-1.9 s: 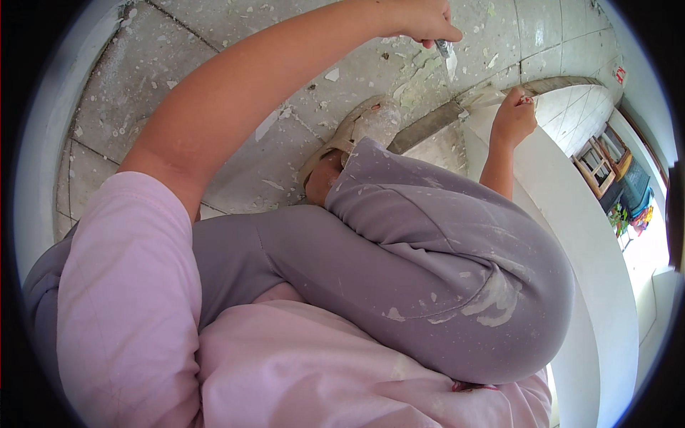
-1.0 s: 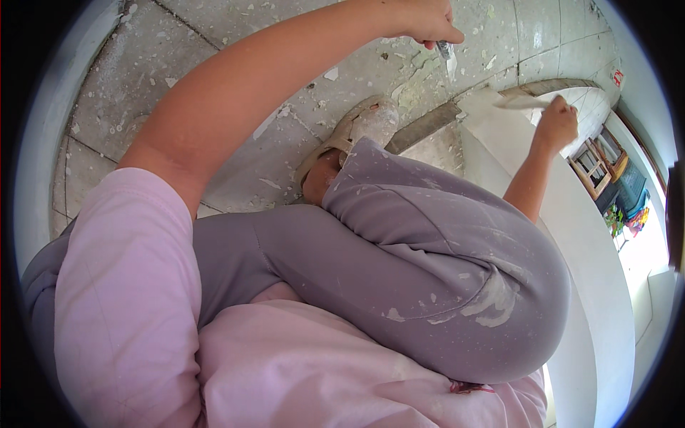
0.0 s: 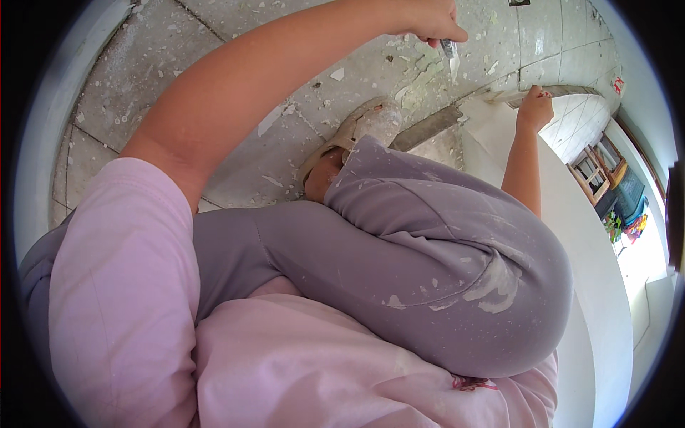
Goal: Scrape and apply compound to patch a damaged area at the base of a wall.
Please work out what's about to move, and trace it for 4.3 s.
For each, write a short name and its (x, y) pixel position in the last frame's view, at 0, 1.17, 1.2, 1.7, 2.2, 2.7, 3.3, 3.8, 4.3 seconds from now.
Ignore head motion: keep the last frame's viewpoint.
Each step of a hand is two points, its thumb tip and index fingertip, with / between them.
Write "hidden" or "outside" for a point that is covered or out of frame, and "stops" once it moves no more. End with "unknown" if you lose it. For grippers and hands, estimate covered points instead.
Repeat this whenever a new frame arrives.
paintbrush with red-tipped handle: (519, 100) (513, 101) (511, 99) (536, 107) (514, 100) (511, 104) (522, 96) (507, 100) (520, 104)
left hand: (458, 39)/(438, 40) (456, 44)/(436, 43) (456, 44)/(437, 43) (457, 41)/(437, 41) (465, 56)/(441, 52) (454, 51)/(436, 51) (453, 51)/(434, 50) (450, 50)/(431, 50) (448, 48)/(432, 47)
right hand: (538, 87)/(535, 94) (536, 90)/(531, 96) (535, 89)/(530, 96) (555, 103)/(551, 109) (529, 98)/(529, 100) (522, 106)/(523, 109) (536, 100)/(536, 101) (520, 104)/(521, 105) (535, 102)/(538, 105)

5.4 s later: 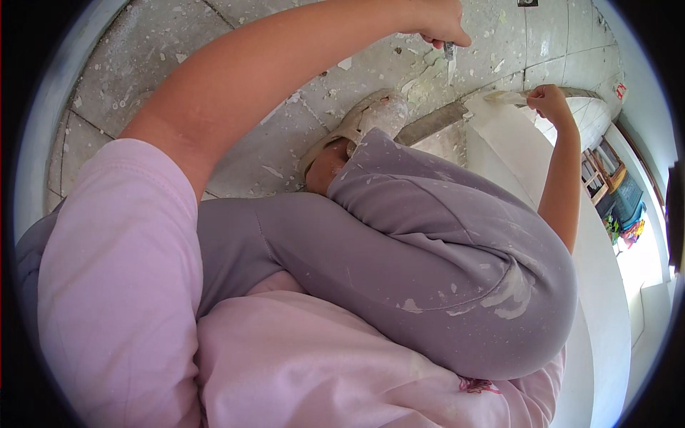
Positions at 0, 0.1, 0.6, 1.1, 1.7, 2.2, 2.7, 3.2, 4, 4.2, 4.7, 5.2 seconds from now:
metal putty knife with dark handle: (451, 55) (453, 55) (447, 55) (442, 55) (446, 59) (452, 64) (447, 58) (441, 53) (446, 56) (440, 58) (448, 45) outside
paintbrush with red-tipped handle: (517, 100) (516, 99) (529, 111) (505, 100) (491, 104) (508, 104) (534, 113) (501, 112) (509, 121) (503, 125) (591, 125) (557, 46)
left hand: (460, 43)/(442, 42) (461, 43)/(443, 42) (456, 41)/(437, 42) (452, 43)/(435, 42) (454, 45)/(436, 45) (452, 47)/(436, 46) (453, 44)/(434, 43) (449, 40)/(431, 40) (449, 43)/(432, 43) (447, 44)/(429, 45) (451, 35)/(444, 37) outside
right hand: (533, 102)/(534, 105) (531, 102)/(532, 104) (543, 107)/(547, 109) (518, 110)/(521, 103) (503, 112)/(502, 105) (517, 107)/(523, 101) (546, 120)/(553, 114) (515, 120)/(518, 112) (518, 130)/(524, 122) (517, 133)/(522, 125) (598, 155)/(603, 159) (552, 69)/(550, 54)

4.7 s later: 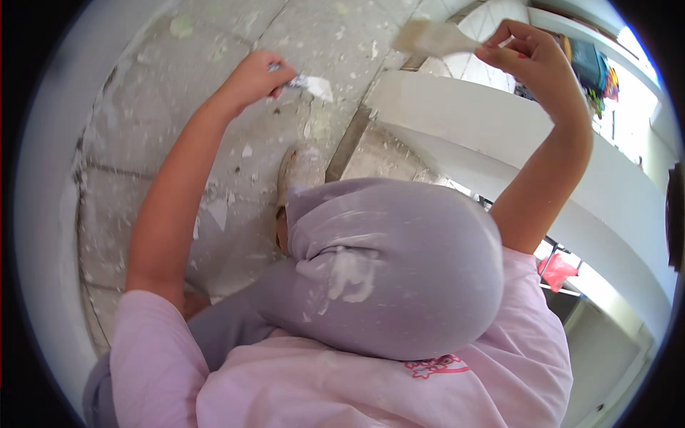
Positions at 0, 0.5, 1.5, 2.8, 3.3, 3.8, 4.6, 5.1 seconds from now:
metal putty knife with dark handle: (301, 81) (255, 37) hidden hidden hidden hidden (636, 114) (587, 101)
paintbrush with red-tipped handle: (453, 41) (369, 2) hidden hidden hidden hidden hidden (655, 192)
left hand: (295, 73)/(295, 77) (237, 34)/(241, 35) unknown
right hand: (481, 60)/(492, 58) (381, 27)/(372, 14) (658, 289)/(661, 273) unknown

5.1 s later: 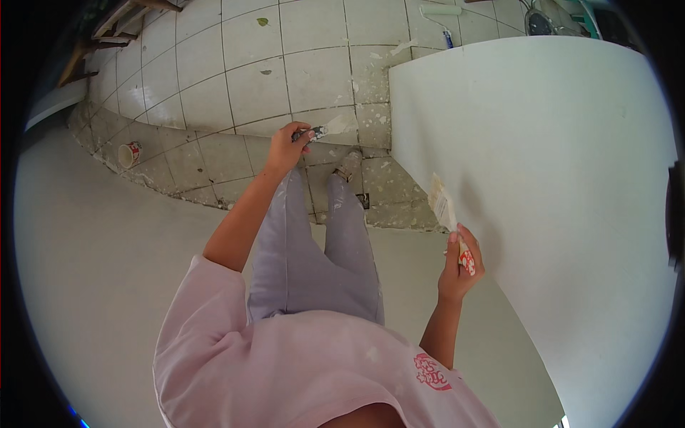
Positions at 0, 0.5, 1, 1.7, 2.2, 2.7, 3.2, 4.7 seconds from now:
metal putty knife with dark handle: (323, 129) (325, 69) (366, 76) (378, 79) (386, 139) hidden hidden (377, 111)
paintbrush with red-tipped handle: (447, 214) (390, 123) (399, 121) (403, 127) (404, 124) (398, 122) (406, 125) (391, 109)
left hand: (312, 134)/(310, 131) (318, 72)/(313, 75) (367, 93)/(366, 91) (374, 97)/(373, 96) (383, 155)/(383, 153) (371, 80)/(367, 78) (383, 148)/(385, 145) (375, 111)/(374, 111)
right hand: (451, 238)/(456, 229) (393, 142)/(397, 135) (404, 136)/(407, 132) (405, 141)/(410, 138) (405, 141)/(409, 135) (397, 142)/(401, 134) (402, 141)/(411, 135) (394, 109)/(396, 109)

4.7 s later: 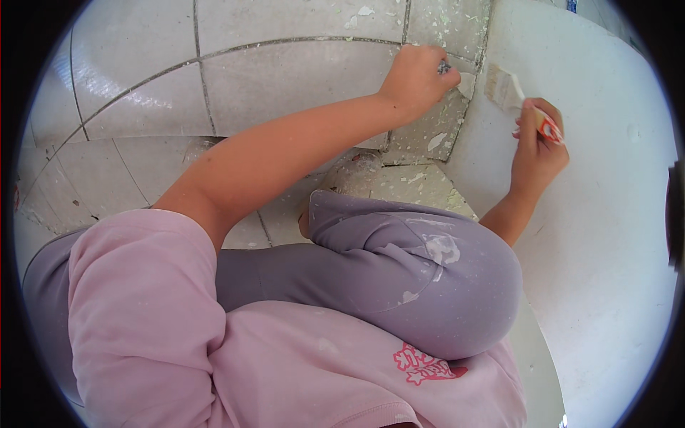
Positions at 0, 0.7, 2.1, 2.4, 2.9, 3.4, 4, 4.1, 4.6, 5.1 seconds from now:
metal putty knife with dark handle: (454, 74) (458, 79) (447, 7) (455, 55) (454, 108) stops
paintbrush with red-tipped handle: (516, 98) (515, 106) (507, 107) (537, 140) (497, 123) (478, 121) (488, 131) (499, 145) (489, 130) (555, 180)
left hand: (452, 73)/(441, 70) (455, 74)/(446, 74) outside/(431, 2) (452, 50)/(434, 41) (449, 113)/(437, 101) (450, 115)/(438, 103) (457, 119)/(447, 108) (452, 118)/(443, 107) stops
right hand: (529, 106)/(527, 103) (522, 109)/(523, 109) (529, 123)/(532, 123) (563, 149)/(556, 137) (501, 142)/(502, 142) (482, 129)/(483, 132) (487, 138)/(486, 140) (497, 150)/(498, 153) (481, 133)/(486, 134) (573, 210)/(568, 208)

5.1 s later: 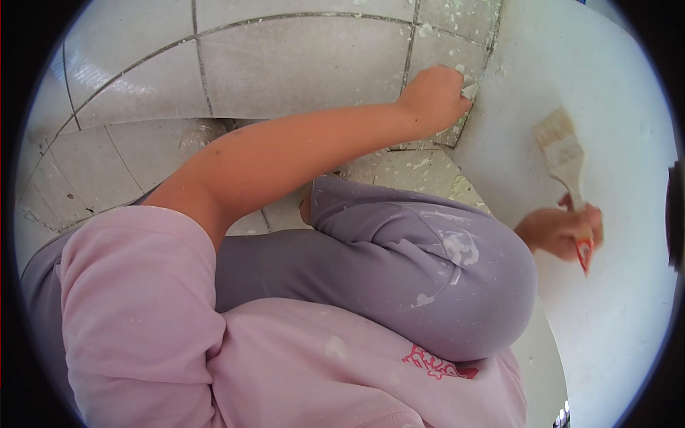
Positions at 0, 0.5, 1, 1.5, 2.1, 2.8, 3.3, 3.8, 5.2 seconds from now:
metal putty knife with dark handle: (468, 92) (460, 106) (458, 106) (456, 114) (453, 129) (446, 124) (447, 141) (445, 142) outside
paintbrush with red-tipped handle: (567, 169) (510, 141) (492, 139) (511, 173) (475, 134) (466, 148) (493, 179) (471, 158) (571, 96)
left hand: (461, 100)/(450, 95) (458, 117)/(448, 111) (451, 117)/(441, 112) (453, 123)/(443, 116) (450, 141)/(443, 132) (445, 134)/(437, 126) (441, 148)/(435, 140) (438, 152)/(435, 141) outside
right hand: (585, 200)/(579, 198) (519, 137)/(521, 158) (492, 136)/(491, 145) (521, 177)/(516, 188) (481, 138)/(479, 144) (462, 151)/(463, 155) (499, 185)/(496, 191) (462, 166)/(462, 168) (599, 84)/(592, 87)

